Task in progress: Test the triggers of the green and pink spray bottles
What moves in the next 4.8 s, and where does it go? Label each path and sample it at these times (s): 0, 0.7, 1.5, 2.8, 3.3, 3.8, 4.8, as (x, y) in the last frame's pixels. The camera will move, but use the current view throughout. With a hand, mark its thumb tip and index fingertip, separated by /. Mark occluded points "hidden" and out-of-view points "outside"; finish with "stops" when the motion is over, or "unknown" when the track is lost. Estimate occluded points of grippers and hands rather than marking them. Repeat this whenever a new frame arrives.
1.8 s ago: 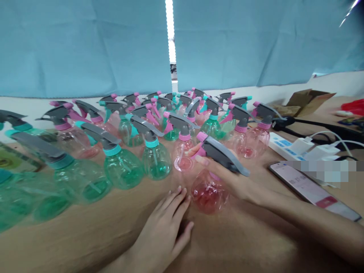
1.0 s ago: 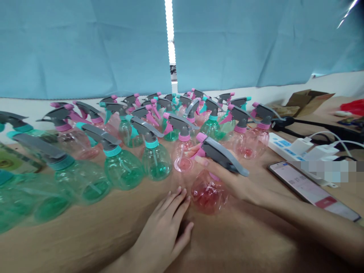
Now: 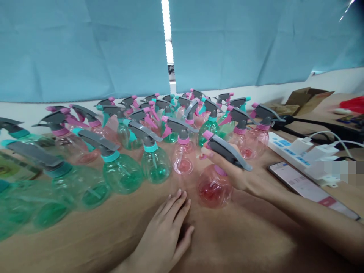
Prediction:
pink spray bottle with grey head: (217, 176) (219, 175) (222, 167) (211, 138) stops
pink spray bottle with grey head: (242, 137) (242, 137) (242, 137) (242, 137) (240, 135) (276, 157) (295, 202)
left hand: (189, 226)/(192, 203) (186, 223)/(193, 203) (188, 223)/(192, 202) (186, 220)/(191, 200) (181, 210)/(189, 197) (178, 203)/(183, 193) (180, 207)/(183, 193)
right hand: (204, 150)/(221, 160) (204, 155)/(224, 162) (216, 172)/(221, 160) (229, 146)/(231, 142) (232, 136)/(239, 125) (253, 161)/(251, 146) (234, 166)/(232, 175)

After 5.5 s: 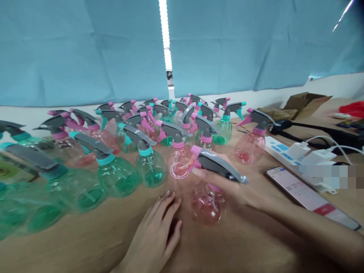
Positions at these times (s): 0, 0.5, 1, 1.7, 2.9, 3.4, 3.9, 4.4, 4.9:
pink spray bottle with grey head: (210, 191) (215, 192) (214, 190) (213, 192) (215, 193) (217, 192) (219, 192) (216, 189) (216, 190)
right hand: (198, 168)/(195, 178) (205, 172)/(204, 181) (200, 170)/(194, 167) (199, 175)/(196, 173) (207, 179)/(194, 174) unknown

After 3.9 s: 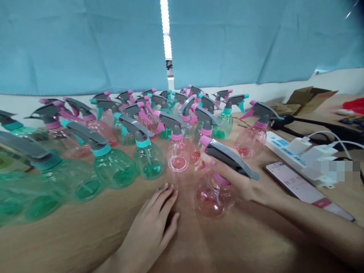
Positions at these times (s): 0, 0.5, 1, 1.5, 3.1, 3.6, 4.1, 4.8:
right hand: (206, 159)/(204, 167) (200, 160)/(197, 164) (197, 163)/(193, 160) (198, 163)/(196, 164) unknown

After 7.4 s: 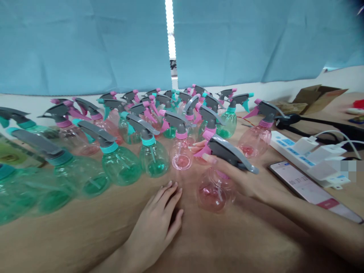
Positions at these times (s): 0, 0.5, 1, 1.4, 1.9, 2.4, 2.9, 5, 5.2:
pink spray bottle with grey head: (218, 178) (218, 178) (218, 178) (217, 178) (218, 178) (217, 178) (216, 178) (233, 132) (233, 132)

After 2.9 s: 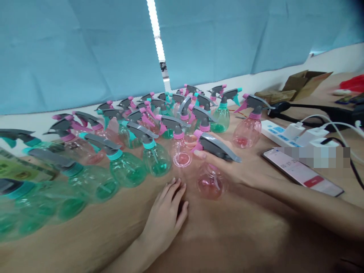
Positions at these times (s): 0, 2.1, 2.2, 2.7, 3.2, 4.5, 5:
pink spray bottle with grey head: (212, 171) (225, 127) stops
pink spray bottle with grey head: (250, 124) (250, 124) (250, 124) (251, 119) (269, 125) (190, 193) (189, 187)
right hand: (196, 153)/(193, 148) (233, 129)/(235, 117) (252, 127)/(251, 125) (246, 118)/(247, 112) (268, 122)/(266, 121) (179, 205)/(175, 164) (180, 184)/(166, 181)

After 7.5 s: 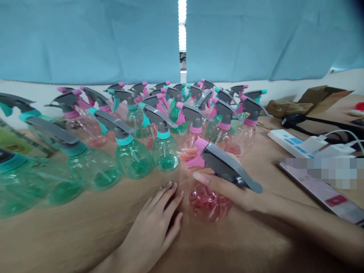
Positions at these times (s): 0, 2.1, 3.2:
right hand: (195, 178)/(187, 185) (197, 175)/(189, 186) (197, 178)/(188, 163)

